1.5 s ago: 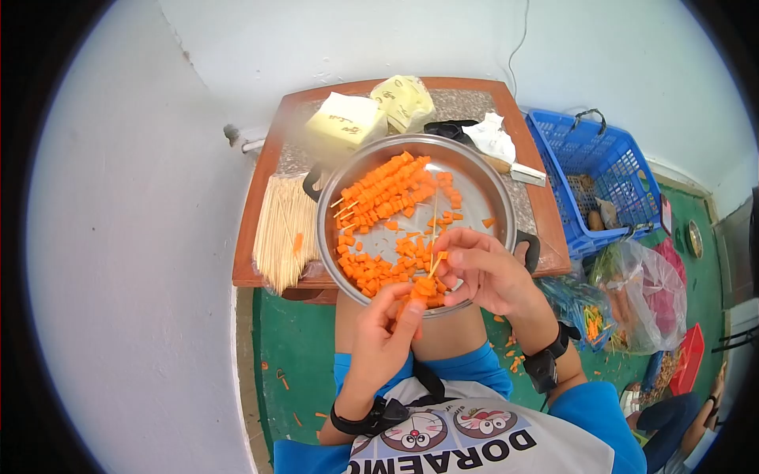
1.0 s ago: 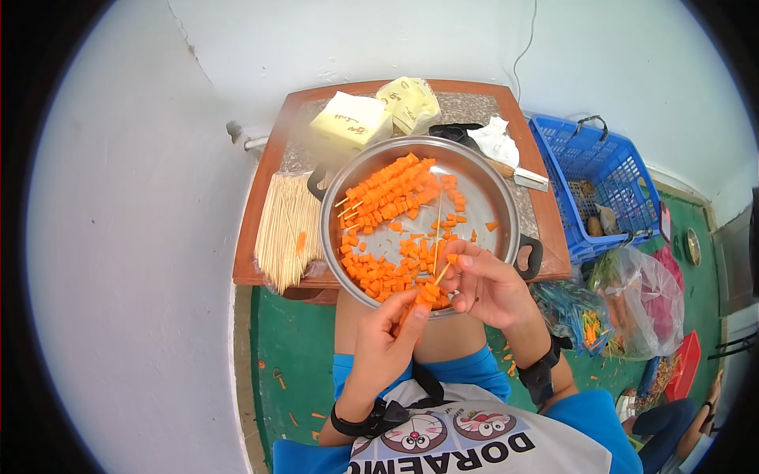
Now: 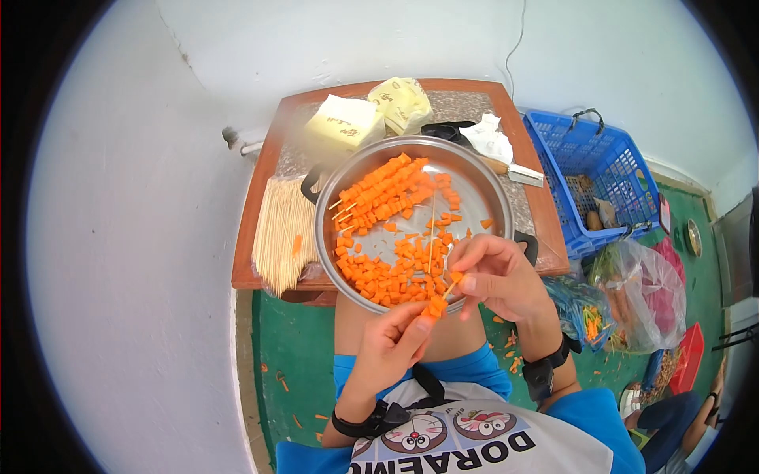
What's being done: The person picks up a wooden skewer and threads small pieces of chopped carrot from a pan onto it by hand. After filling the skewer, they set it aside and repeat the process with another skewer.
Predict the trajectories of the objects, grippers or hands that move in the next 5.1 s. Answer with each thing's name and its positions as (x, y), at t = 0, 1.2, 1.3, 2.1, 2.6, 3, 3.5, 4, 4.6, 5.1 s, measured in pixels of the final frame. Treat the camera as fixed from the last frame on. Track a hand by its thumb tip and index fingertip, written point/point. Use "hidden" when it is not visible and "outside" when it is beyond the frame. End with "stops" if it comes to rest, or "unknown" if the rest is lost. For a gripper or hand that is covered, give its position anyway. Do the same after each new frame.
wooden skewer loaded with carrot pieces: (433, 310) (435, 329) (433, 328) (438, 337) (427, 318) (429, 317) (422, 313) (360, 288) (355, 283) (391, 298)
small carrot piece: (457, 277) (471, 312) (472, 312) (468, 315) (462, 298) (461, 293) (444, 303) (362, 264) (356, 263) hidden
left hand: (426, 316)/(433, 305) (437, 335)/(435, 306) (433, 332)/(428, 304) (428, 337)/(445, 341) (432, 329)/(426, 304) (435, 332)/(429, 303) (433, 324)/(423, 302) (362, 300)/(364, 279) (355, 295)/(356, 276) (395, 304)/(390, 286)
right hand: (468, 277)/(458, 264) (468, 336)/(462, 303) (468, 328)/(461, 296) (464, 331)/(456, 300) (457, 319)/(449, 282) (465, 306)/(462, 287) (450, 318)/(442, 294) (486, 221)/(492, 221) (452, 274)/(451, 269) (449, 265)/(447, 256)

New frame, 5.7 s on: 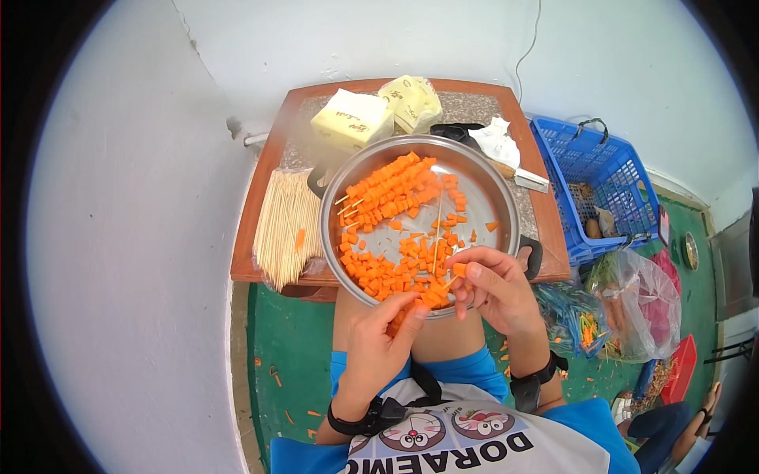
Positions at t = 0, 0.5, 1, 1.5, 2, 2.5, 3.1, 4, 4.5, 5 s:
wooden skewer loaded with carrot pieces: (425, 301) (426, 301) (433, 313) (435, 316) (426, 298) (379, 289) (397, 292) (420, 303) (422, 303) (424, 310)
small carrot piece: (460, 270) (459, 271) (461, 292) (453, 304) (441, 282) (386, 267) (404, 274) hidden hidden hidden
small carrot piece: hidden hidden hidden hidden hidden hidden (455, 249) (452, 277) (449, 283) (440, 294)
left hand: (421, 307)/(415, 295) (420, 308)/(415, 298) (429, 318)/(427, 308) (432, 323)/(440, 315) (419, 308)/(419, 294) (383, 302)/(388, 286) (392, 303)/(390, 284) (419, 313)/(411, 295) (419, 316)/(410, 301) (422, 318)/(419, 304)
right hand: (475, 266)/(451, 260) (471, 272)/(455, 263) (467, 300)/(455, 287) (456, 316)/(446, 297) (466, 307)/(451, 273) (472, 247)/(477, 240) (461, 254)/(461, 245) (463, 275)/(449, 267) (455, 286)/(449, 274) (450, 297)/(443, 283)

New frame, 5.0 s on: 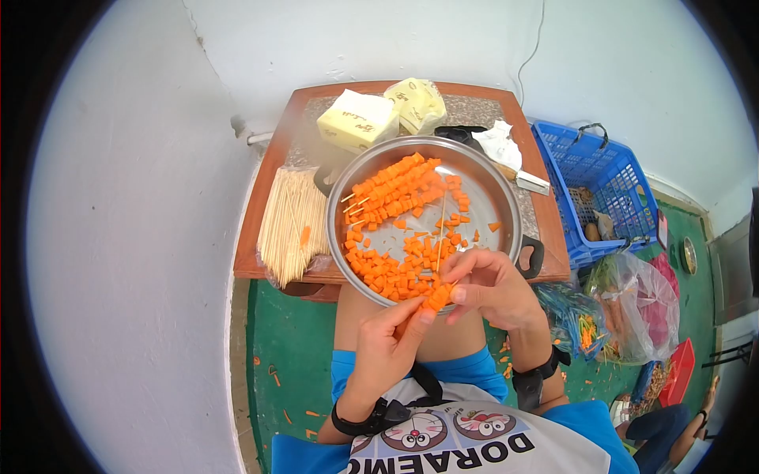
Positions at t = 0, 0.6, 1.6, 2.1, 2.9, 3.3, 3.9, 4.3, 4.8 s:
wooden skewer loaded with carrot pieces: (431, 305) (400, 288) (398, 286) (402, 284) (416, 293) (419, 294) (422, 296) stops
small carrot piece: (447, 288) (413, 261) (408, 265) hidden hidden hidden hidden hidden hidden
small carrot piece: hidden hidden hidden (453, 240) (443, 263) (447, 266) (447, 272) (445, 280) (453, 279)
left hand: (428, 312)/(425, 299) (404, 297)/(397, 278) (402, 295)/(391, 278) (399, 296)/(398, 275) (419, 300)/(412, 284) (423, 302)/(415, 286) (425, 308)/(417, 290) (427, 310)/(421, 291) (433, 309)/(424, 288)
right hand: (457, 291)/(450, 277) (474, 276)/(478, 265) (464, 281)/(468, 274) (457, 244)/(452, 231) (452, 269)/(439, 249) (460, 267)/(444, 249) (460, 276)/(444, 264) (455, 286)/(443, 270) (465, 283)/(460, 253)

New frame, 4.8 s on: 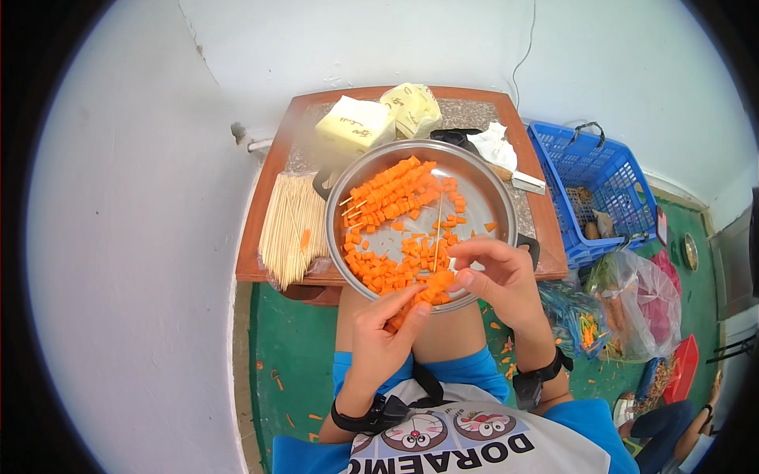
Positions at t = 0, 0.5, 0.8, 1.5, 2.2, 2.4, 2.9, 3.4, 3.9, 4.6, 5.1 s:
wooden skewer loaded with carrot pieces: (422, 296) (428, 292) (407, 266) (377, 175) stops
bare wooden skewer: (438, 233) (438, 233) (438, 233) (438, 233) (443, 219) (437, 212) (384, 279) (359, 294) (361, 292) (366, 289) (385, 296)
small carrot piece: (447, 276) (450, 273) (433, 241) hidden hidden hidden hidden hidden hidden hidden hidden
left hand: (428, 306)/(419, 286) (426, 302)/(418, 281) (406, 288)/(402, 258) (389, 176)/(387, 160) (441, 243)/(425, 234) (422, 237)/(410, 235) (381, 314)/(390, 314) (351, 323)/(362, 318) (349, 323)/(359, 316) (355, 315)/(365, 314) (369, 320)/(379, 322)
right hand: (458, 279)/(452, 251) (459, 280)/(455, 271) (469, 256)/(474, 253) (475, 262)/(483, 271) (504, 255)/(507, 269) (507, 259)/(509, 272) (534, 208)/(532, 207) (468, 235)/(456, 220) (435, 222)/(424, 219) (463, 228)/(456, 217) (470, 202)/(468, 199)

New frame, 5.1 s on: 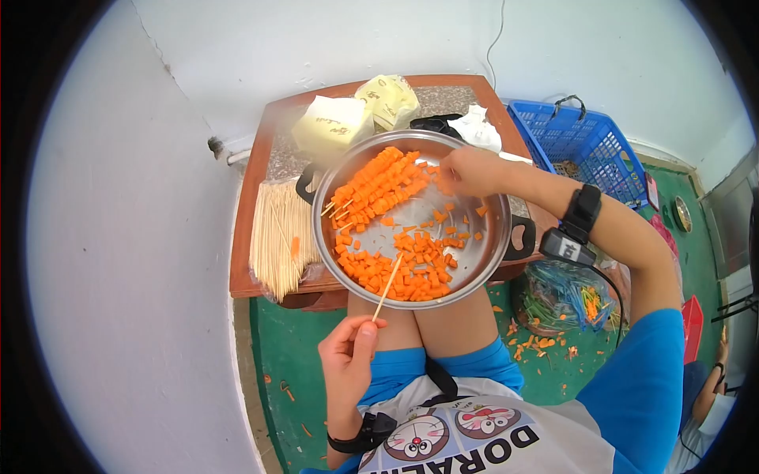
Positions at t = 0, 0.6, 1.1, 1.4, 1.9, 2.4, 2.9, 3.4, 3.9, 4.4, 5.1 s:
bare wooden skewer: (384, 296) (372, 293) (403, 289) (421, 282) (422, 279) (423, 284) (426, 292) (431, 295) (432, 301) (439, 309) (439, 309)
carrot wedge: hidden hidden (462, 218) (457, 234) (454, 233) (458, 241) (459, 252) (471, 252) (475, 258) (481, 272) (478, 271)
left hand: (371, 324)/(381, 324) (366, 322)/(372, 318) (394, 313)/(400, 304) (408, 305)/(409, 292) (411, 299)/(410, 285) (411, 304)/(412, 289) (415, 307)/(419, 294) (426, 306)/(427, 294) (425, 312)/(431, 304) (431, 319)/(441, 320) (430, 323)/(441, 326)
right hand: (459, 188)/(456, 185) (464, 242)/(464, 237) (473, 222)/(463, 222) (472, 231)/(445, 229) (469, 229)/(444, 228) (470, 238)/(450, 231) (473, 252)/(456, 246) (479, 256)/(461, 235) (479, 267)/(468, 234) (493, 279)/(473, 259) (486, 279)/(470, 259)

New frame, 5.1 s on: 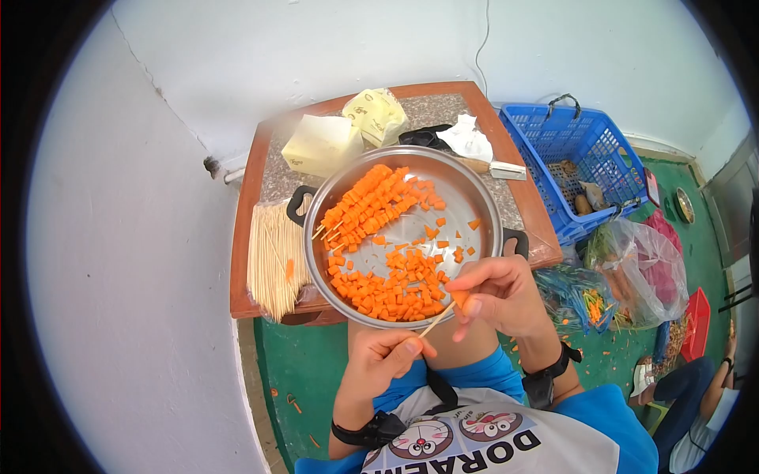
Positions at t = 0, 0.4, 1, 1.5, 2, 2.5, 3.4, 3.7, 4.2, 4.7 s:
bare wooden skewer: (423, 334) (423, 328) (426, 331) (428, 319) (426, 313) (426, 314) (420, 293) (445, 267) stops
carrot wedge: (460, 297) (460, 293) (460, 294) (460, 279) (461, 270) (460, 266) (420, 292) (452, 258) (424, 298) (405, 311)
left hand: (418, 346)/(429, 348) (421, 336)/(429, 338) (414, 336)/(430, 354) (424, 327)/(437, 333) (425, 315)/(436, 319) (423, 323)/(437, 324) (413, 303)/(408, 292) (404, 316)/(409, 312) (412, 317)/(424, 321) (398, 316)/(410, 328)
right hand: (468, 305)/(452, 286) (469, 302)/(452, 283) (468, 298)/(451, 280) (466, 283)/(452, 265) (465, 276)/(451, 260) (466, 267)/(446, 258) (429, 295)/(417, 291) (460, 260)/(442, 257) (429, 300)/(416, 294) (415, 314)/(403, 307)

